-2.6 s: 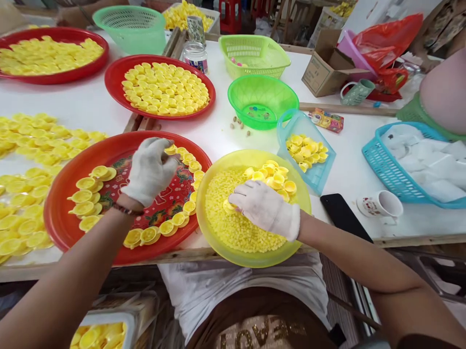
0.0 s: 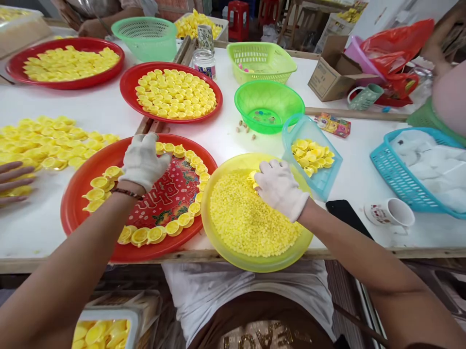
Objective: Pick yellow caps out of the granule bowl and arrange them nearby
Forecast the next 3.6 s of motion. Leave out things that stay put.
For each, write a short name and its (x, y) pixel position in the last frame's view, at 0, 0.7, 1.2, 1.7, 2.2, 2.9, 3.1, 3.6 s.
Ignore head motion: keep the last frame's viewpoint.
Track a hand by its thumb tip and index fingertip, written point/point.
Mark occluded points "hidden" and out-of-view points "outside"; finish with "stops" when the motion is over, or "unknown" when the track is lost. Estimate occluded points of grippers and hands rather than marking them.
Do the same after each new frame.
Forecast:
yellow plastic cap: (253, 178) (242, 202) (246, 200) (245, 202) (230, 190) (143, 150) (150, 149) (151, 150)
yellow plastic cap: hidden hidden hidden hidden hidden (243, 181) (232, 196) (243, 196)
left hand: (181, 148)/(179, 140) (237, 206)/(240, 198) (241, 206)/(241, 199) (243, 208)/(243, 198) (232, 197)/(230, 184) (147, 151)/(142, 146) (153, 150)/(149, 146) (238, 203)/(237, 194)
right hand: (259, 185)/(262, 184) (252, 237)/(257, 219) (258, 204)/(252, 206) (262, 228)/(262, 228) (261, 205)/(255, 205) (245, 185)/(246, 181) (244, 197)/(238, 199) (249, 227)/(245, 218)

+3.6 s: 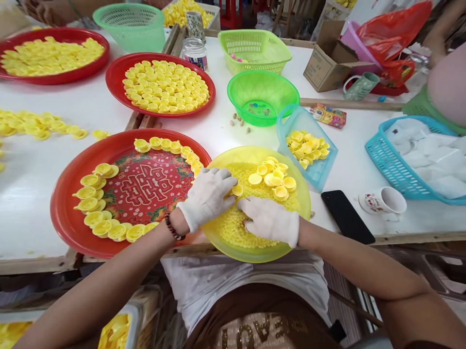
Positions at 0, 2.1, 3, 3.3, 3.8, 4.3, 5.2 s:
yellow plastic cap: (237, 190) (128, 151) (123, 153) stops
yellow plastic cap: hidden (247, 182) (237, 198) (236, 198) (209, 183) (117, 159) (118, 160)
left hand: (233, 196)/(233, 188) (166, 144)/(169, 150) (232, 205)/(234, 195) (231, 205)/(232, 196) (211, 186)/(209, 174) (132, 155)/(116, 162) (255, 189)/(255, 181)
right hand: (245, 220)/(241, 212) (258, 179)/(259, 183) (251, 214)/(246, 215) (249, 199)/(237, 198) (254, 211)/(255, 212) (262, 187)/(260, 188) (268, 192)/(266, 193)

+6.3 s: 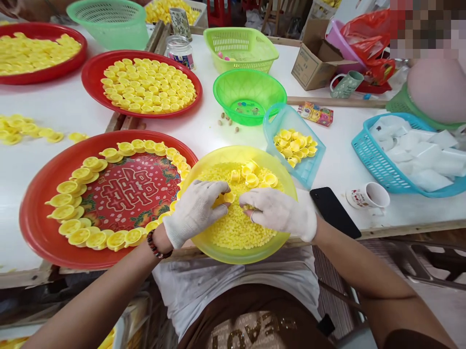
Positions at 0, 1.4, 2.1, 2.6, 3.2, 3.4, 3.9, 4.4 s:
yellow plastic cap: (230, 197) (165, 194) (169, 198) stops
yellow plastic cap: hidden (230, 217) (232, 217) (233, 216) (230, 220) (222, 214) (167, 180) hidden
yellow plastic cap: hidden hidden hidden hidden hidden hidden (237, 194) (225, 209)
left hand: (225, 203)/(226, 193) (165, 197)/(165, 195) (228, 226)/(229, 217) (235, 226)/(232, 215) (233, 229)/(231, 217) (224, 221)/(219, 206) (169, 182)/(171, 180) (206, 201)/(204, 187)
right hand: (246, 208)/(243, 212) (242, 215)/(239, 222) (247, 219)/(244, 220) (259, 222)/(257, 221) (242, 215)/(236, 218) (251, 209)/(247, 212) (250, 195)/(246, 199) (247, 234)/(246, 220)

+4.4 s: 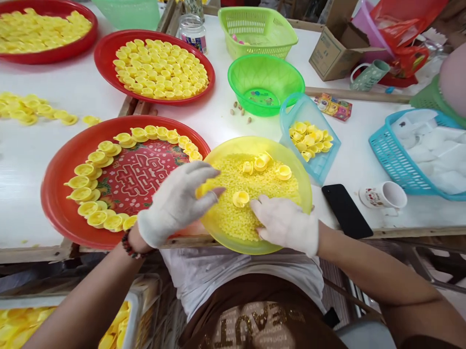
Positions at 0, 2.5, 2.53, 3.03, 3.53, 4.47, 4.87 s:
yellow plastic cap: (241, 199) (186, 157) stops
yellow plastic cap: hidden (234, 193) (233, 193) (239, 192) (242, 195) (194, 161) (176, 149)
yellow plastic cap: hidden hidden hidden hidden hidden (241, 184) (235, 195)
left hand: (222, 189)/(220, 176) (183, 159)/(186, 157) (183, 159)/(186, 157) (237, 198)/(237, 189) (237, 202)/(238, 193) unknown
right hand: (260, 225)/(259, 212) (253, 190)/(244, 192) (252, 193)/(242, 195) (256, 212)/(254, 210) (259, 195)/(250, 196) (255, 185)/(251, 190) (259, 220)/(264, 210)

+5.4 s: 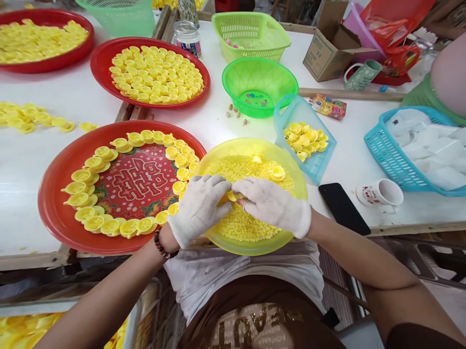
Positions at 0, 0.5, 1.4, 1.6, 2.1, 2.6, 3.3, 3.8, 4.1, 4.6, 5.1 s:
yellow plastic cap: (234, 195) (231, 192) (154, 146) (161, 147) stops
yellow plastic cap: (257, 159) (257, 159) (229, 199) (232, 200) (234, 195) (233, 195) (169, 164) (143, 148) hidden hidden hidden
yellow plastic cap: (277, 173) (277, 173) (277, 173) (277, 173) (277, 173) (277, 173) (277, 173) (171, 153) (150, 146) (157, 148) hidden
left hand: (228, 201)/(228, 192) (229, 198)/(226, 188) (156, 155)/(156, 150) (181, 168)/(179, 159) (229, 202)/(227, 195) (231, 202)/(231, 192) (172, 170)/(168, 161) (144, 153)/(142, 144) (151, 155)/(152, 148) (169, 150)/(165, 142) (200, 162)/(199, 152)
right hand: (243, 197)/(236, 197) (260, 211)/(258, 214) (241, 197)/(241, 198) (255, 217)/(257, 206) (247, 200)/(240, 202) (249, 213)/(248, 215) (251, 193)/(249, 199) (173, 154)/(170, 160) (151, 144)/(146, 147) (202, 167)/(197, 171) (285, 177)/(278, 180)

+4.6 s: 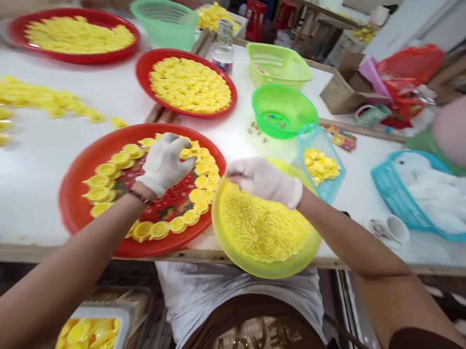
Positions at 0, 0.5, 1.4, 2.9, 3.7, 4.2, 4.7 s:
yellow plastic cap: (186, 153) hidden hidden (249, 197) (162, 148) stops
left hand: (198, 157)/(194, 149) (235, 176)/(232, 166) (255, 216)/(254, 206) (249, 200)/(244, 191) (246, 181)/(249, 179) (264, 193)/(265, 192) (268, 192)/(260, 199)
right hand: (233, 181)/(227, 183) (305, 201)/(297, 203) (269, 213)/(260, 208) (287, 207)/(280, 206) (272, 177)/(263, 176) (276, 205)/(268, 200) (261, 193)/(261, 187)

